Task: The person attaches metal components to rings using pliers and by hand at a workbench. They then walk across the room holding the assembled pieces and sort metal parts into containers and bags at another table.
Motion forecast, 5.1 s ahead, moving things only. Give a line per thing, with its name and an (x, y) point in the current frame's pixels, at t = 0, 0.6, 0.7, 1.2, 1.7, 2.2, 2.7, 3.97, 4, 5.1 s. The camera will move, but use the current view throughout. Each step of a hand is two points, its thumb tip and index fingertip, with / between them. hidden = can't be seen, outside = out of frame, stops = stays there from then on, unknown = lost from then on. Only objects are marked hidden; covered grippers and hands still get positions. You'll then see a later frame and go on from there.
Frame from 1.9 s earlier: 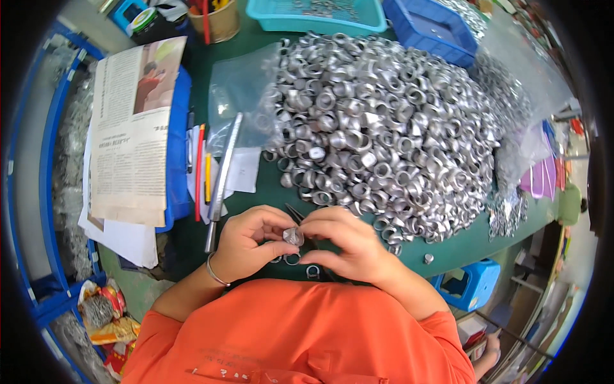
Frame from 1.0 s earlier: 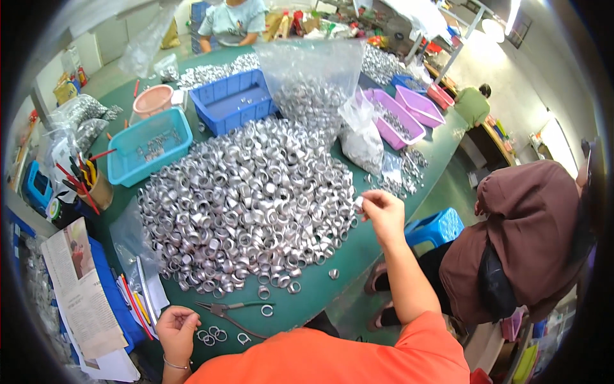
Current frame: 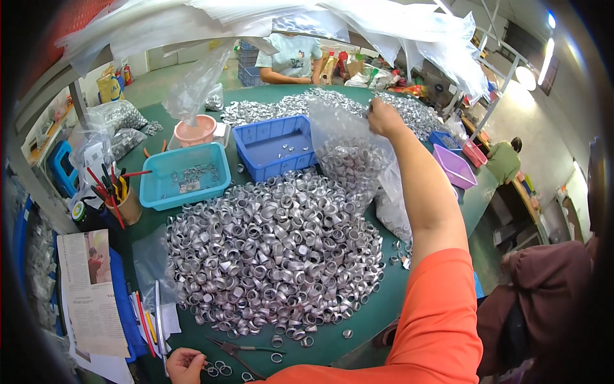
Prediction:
tangled cluster of silver rings: (218, 369) (218, 369) (218, 369) (218, 369) (223, 372) (229, 375) (231, 379) (223, 374) (223, 374) (221, 366)
left hand: (201, 357)/(198, 353) (200, 357)/(198, 354) (200, 356)/(198, 353) (201, 360)/(199, 358) (225, 377)/(216, 365) (230, 376)/(224, 366) (232, 377)/(231, 377) (226, 373)/(224, 376) (226, 372)/(223, 375) (216, 357)/(217, 361)
right hand: (375, 116)/(377, 116) (372, 148)/(372, 145) (377, 145)/(375, 141) (399, 119)/(397, 116) (279, 361)/(268, 352) (242, 368)/(235, 364) (246, 371)/(236, 367) (237, 374)/(228, 367) (237, 374)/(227, 365) (236, 367)/(224, 358)

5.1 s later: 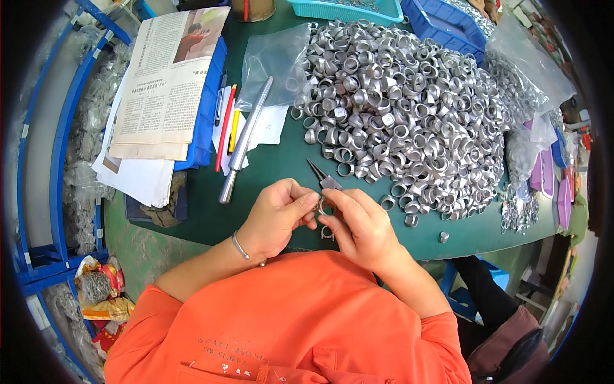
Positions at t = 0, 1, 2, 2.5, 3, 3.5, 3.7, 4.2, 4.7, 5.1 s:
tangled cluster of silver rings: (323, 205) (335, 207) (328, 214) (324, 208) (317, 198) (337, 217) (321, 212) (293, 214) (325, 211) (329, 207)
thin textured silver ring: hidden hidden hidden hidden hidden (307, 199) (296, 191) stops
left hand: (313, 192)/(310, 198) (326, 219)/(320, 207) (330, 221)/(326, 207) (323, 210)/(312, 214) (314, 197)/(300, 202) (298, 194)/(302, 191) (288, 188)/(292, 181) (295, 216)/(291, 203) (317, 215)/(323, 201) (320, 211)/(323, 195)
right hand: (331, 215)/(329, 196) (335, 214)/(339, 187) (343, 227)/(343, 211) (330, 222)/(338, 202) (323, 211)/(327, 196) (346, 216)/(346, 198) (327, 214)/(321, 204) (301, 222)/(304, 208) (336, 211)/(333, 197) (339, 205)/(336, 196)

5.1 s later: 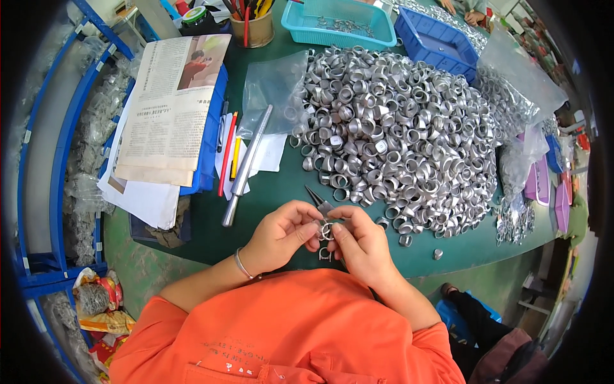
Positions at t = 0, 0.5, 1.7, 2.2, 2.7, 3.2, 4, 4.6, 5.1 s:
tangled cluster of silver rings: (325, 230) (322, 238) (321, 259) (326, 244) (322, 240) (325, 228) (323, 235) (315, 250) (331, 245)
left hand: (317, 234)/(319, 219) (315, 240)/(313, 233) (315, 269)/(318, 255) (318, 259)/(316, 252) (317, 245)/(310, 238) (312, 236)/(305, 229) (316, 240)/(314, 231) (309, 247)/(310, 239) (324, 242)/(323, 232)
right hand: (335, 229)/(332, 221) (328, 250)/(331, 236) (340, 262)/(333, 257) (335, 255)/(330, 237) (330, 246)/(327, 228) (329, 237)/(335, 224) (326, 252)/(334, 246) (331, 258)/(330, 254) (334, 257)/(337, 241)

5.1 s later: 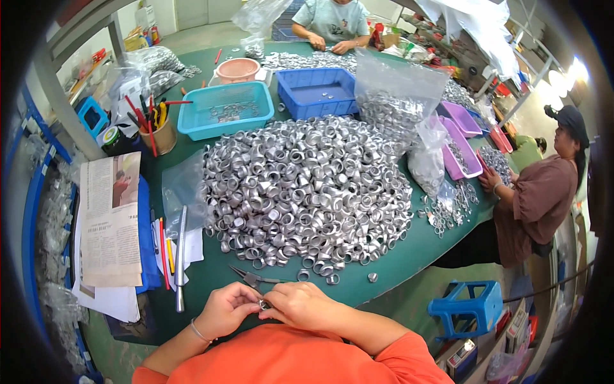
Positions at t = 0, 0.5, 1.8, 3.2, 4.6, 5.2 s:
left hand: (257, 305)/(253, 297) (251, 297)/(251, 291) (262, 320)/(267, 308) (255, 314)/(255, 301) (258, 310)/(259, 300) (261, 313)/(259, 303)
right hand: (269, 314)/(266, 300) (266, 308)/(263, 290) (275, 323)/(277, 319) (266, 318)/(266, 310) (272, 308)/(271, 302) (275, 311)/(262, 304)

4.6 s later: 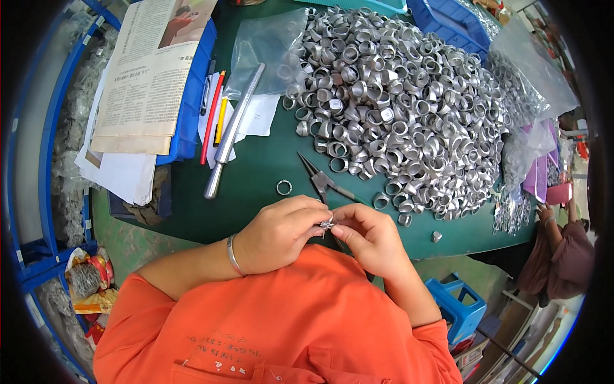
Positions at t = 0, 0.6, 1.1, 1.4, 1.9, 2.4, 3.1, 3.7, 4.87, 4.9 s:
tangled cluster of silver rings: (327, 225) (322, 227) (321, 222) (323, 223) (319, 223) (323, 228) (325, 231) (323, 237) (401, 241) (400, 250)
left hand: (317, 226)/(327, 215) (320, 232)/(322, 218) (319, 231)/(317, 213) (318, 231)/(318, 215) (315, 226)/(317, 209) (316, 229)/(319, 219) (316, 240)/(315, 233) (309, 243)/(318, 225) (267, 178)/(261, 163) (265, 175)/(260, 163)
right hand: (334, 230)/(336, 221) (339, 235)/(331, 222) (337, 227)/(330, 212) (338, 225)/(334, 215) (322, 235)/(330, 221) (325, 236)/(338, 233) (339, 240)/(336, 232) (325, 253)/(324, 227) (391, 227)/(396, 216) (381, 228)/(384, 218)

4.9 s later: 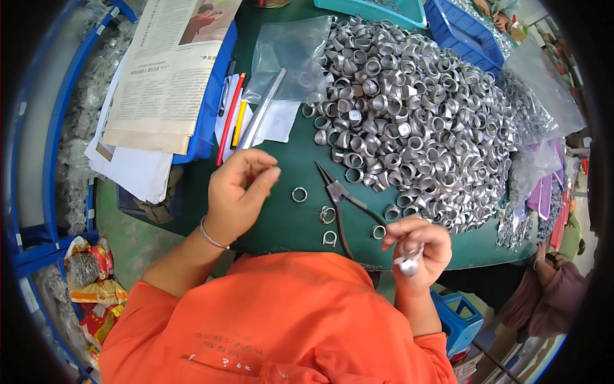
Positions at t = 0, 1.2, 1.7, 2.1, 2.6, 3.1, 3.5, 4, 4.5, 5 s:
green-handled needle-nose pliers: (338, 192) (338, 192) (350, 195) (317, 211) (327, 195) (326, 195) (321, 203) (319, 204) (325, 188) (313, 196)
tangled cluster of silver rings: (410, 260) (292, 224) (282, 194) (284, 190) (288, 185) (294, 191) (286, 185) (288, 180) (290, 176) (290, 181)
left hand: (282, 181)/(278, 169) (290, 233)/(288, 220) (279, 205)/(273, 199) (288, 203)/(282, 199) (285, 201)/(281, 198) (285, 201)/(281, 198) (283, 194)/(279, 179) (283, 182)/(282, 176) (284, 177)/(284, 176) (282, 173)/(283, 175)
right hand: (392, 239)/(397, 229) (363, 243)/(368, 203) (360, 237)/(362, 217) (344, 237)/(338, 214) (350, 228)/(343, 207) (349, 226)/(343, 205) (345, 232)/(336, 210) (344, 234)/(335, 212) (349, 224)/(340, 201) (344, 225)/(330, 203)

